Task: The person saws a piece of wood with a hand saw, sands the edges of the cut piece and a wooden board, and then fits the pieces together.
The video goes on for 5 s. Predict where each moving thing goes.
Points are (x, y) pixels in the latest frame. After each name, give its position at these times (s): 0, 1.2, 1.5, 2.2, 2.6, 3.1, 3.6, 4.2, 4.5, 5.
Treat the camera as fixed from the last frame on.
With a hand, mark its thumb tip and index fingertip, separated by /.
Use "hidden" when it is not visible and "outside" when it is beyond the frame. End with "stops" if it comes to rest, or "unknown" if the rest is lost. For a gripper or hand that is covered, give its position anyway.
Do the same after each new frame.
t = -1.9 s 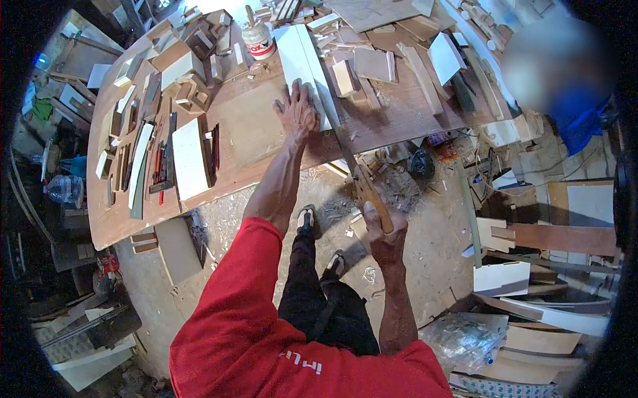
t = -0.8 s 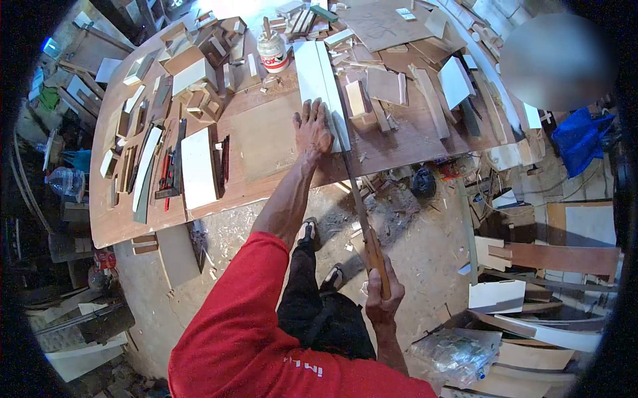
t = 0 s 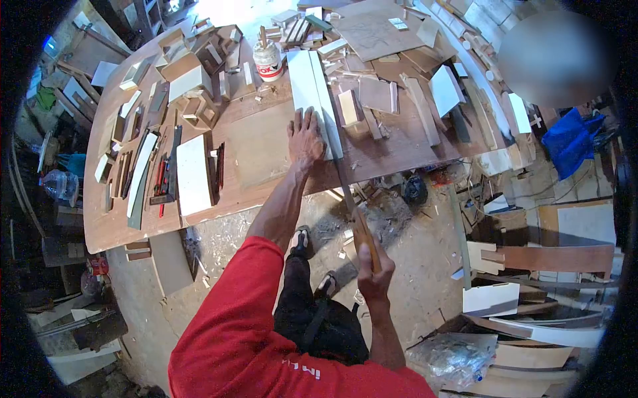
hand saw with wooden handle: (356, 211) (362, 230) (363, 232) (362, 225) (361, 211) (364, 237) (359, 204) (356, 207) (359, 214) (354, 213)
right hand: (366, 246)/(368, 236) (372, 263)/(373, 251) (375, 268)/(374, 255) (375, 259)/(375, 246) (373, 254)/(371, 245) (374, 274)/(375, 260) (367, 244)/(373, 232) (370, 249)/(370, 239) (371, 248)/(372, 236) (366, 250)/(367, 240)

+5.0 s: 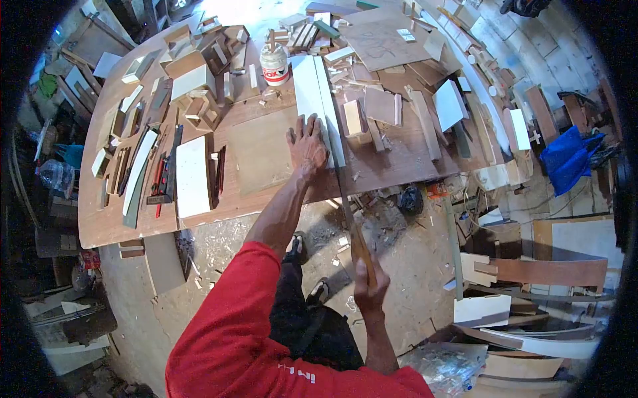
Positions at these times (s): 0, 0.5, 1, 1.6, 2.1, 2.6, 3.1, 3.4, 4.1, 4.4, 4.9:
hand saw with wooden handle: (355, 225) (361, 244) (354, 218) (360, 243) (354, 214) (354, 218) (357, 215) (359, 228) (364, 244) (363, 248) (361, 234)
right hand: (366, 263)/(366, 252) (371, 279)/(368, 267) (362, 255)/(364, 243) (368, 277)/(369, 266) (360, 251)/(366, 237) (361, 253)/(361, 242) (366, 252)/(370, 239) (368, 263)/(370, 252) (369, 278)/(371, 266) (367, 283)/(374, 266) (363, 269)/(373, 249)

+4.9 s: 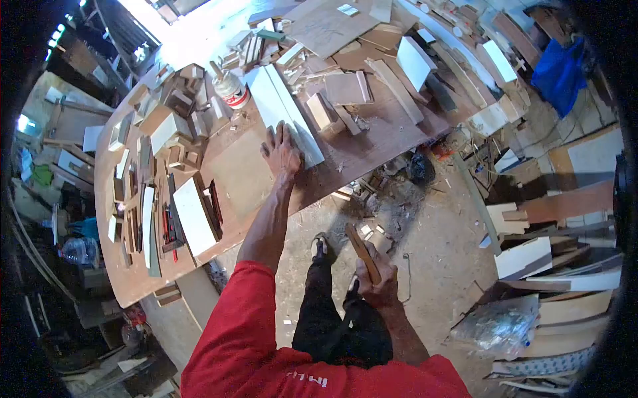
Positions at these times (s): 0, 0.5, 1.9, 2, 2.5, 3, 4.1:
hand saw with wooden handle: (350, 227) (361, 242) (358, 241) (351, 230) (343, 216) (348, 220) (347, 220)
right hand: (361, 262)/(367, 239) (371, 280)/(379, 255) (369, 275)/(377, 255) (363, 267)/(370, 248) (355, 254)/(363, 237) (367, 258)/(370, 241) (368, 258)/(370, 241)

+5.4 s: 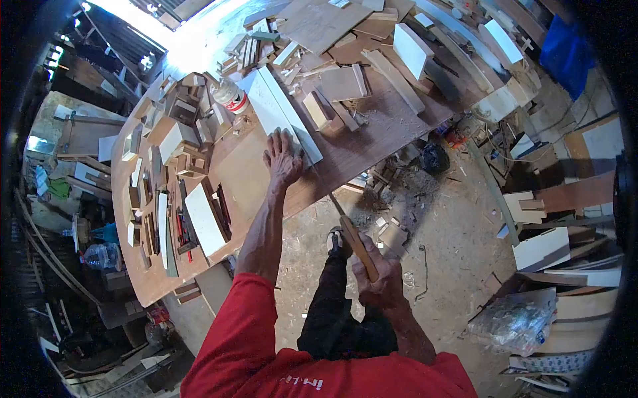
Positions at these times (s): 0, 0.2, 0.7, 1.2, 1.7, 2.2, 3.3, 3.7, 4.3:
hand saw with wooden handle: (343, 217) (350, 221) (350, 236) (354, 230) (353, 229) (357, 231) (352, 230) (361, 242) (356, 227)
right hand: (358, 259)/(366, 235) (363, 258)/(369, 234) (366, 272)/(370, 250) (369, 267)/(373, 244) (371, 265)/(373, 242) (373, 265)/(376, 243) (370, 265)/(372, 244) (375, 278)/(380, 255) (376, 269)/(379, 248)

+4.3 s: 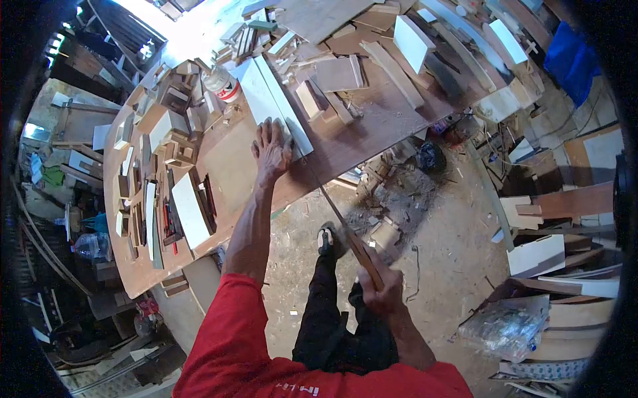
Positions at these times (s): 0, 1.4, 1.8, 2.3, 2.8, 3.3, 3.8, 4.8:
hand saw with wooden handle: (344, 224) (348, 227) (348, 231) (344, 228) (335, 218) (337, 219) (349, 237) (335, 215)
left hand: (292, 142)/(276, 120) (291, 143)/(275, 122) (292, 143)/(275, 121) (290, 142)/(274, 121) (297, 154)/(272, 123) stops
right hand: (364, 271)/(369, 247) (367, 266)/(369, 246) (367, 268)/(368, 250) (363, 269)/(366, 248) (354, 259)/(359, 236) (355, 259)/(357, 237) (363, 269)/(366, 251) (355, 252)/(355, 239)

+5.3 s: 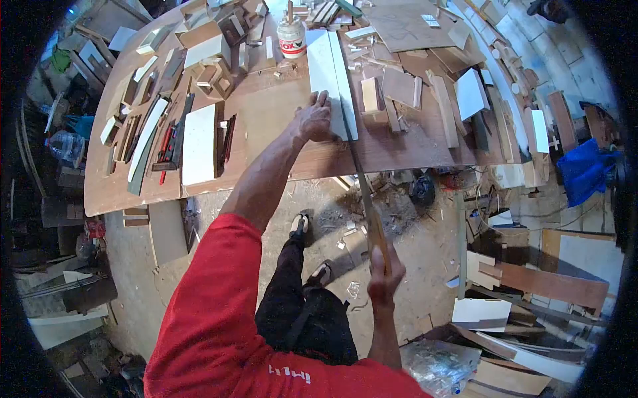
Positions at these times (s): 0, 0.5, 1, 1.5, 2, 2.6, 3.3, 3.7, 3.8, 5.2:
hand saw with wooden handle: (371, 210) (370, 233) (367, 215) (367, 211) (371, 227) (367, 219) (368, 238) (369, 239) (367, 212) (365, 201)
right hand: (379, 250)/(382, 235) (379, 265)/(376, 255) (374, 258)/(373, 248) (374, 258)/(381, 242) (376, 266)/(381, 252) (373, 258)/(377, 243) (370, 275)/(377, 260) (372, 275)/(376, 261) (372, 251)/(377, 236) (370, 238)/(375, 222)

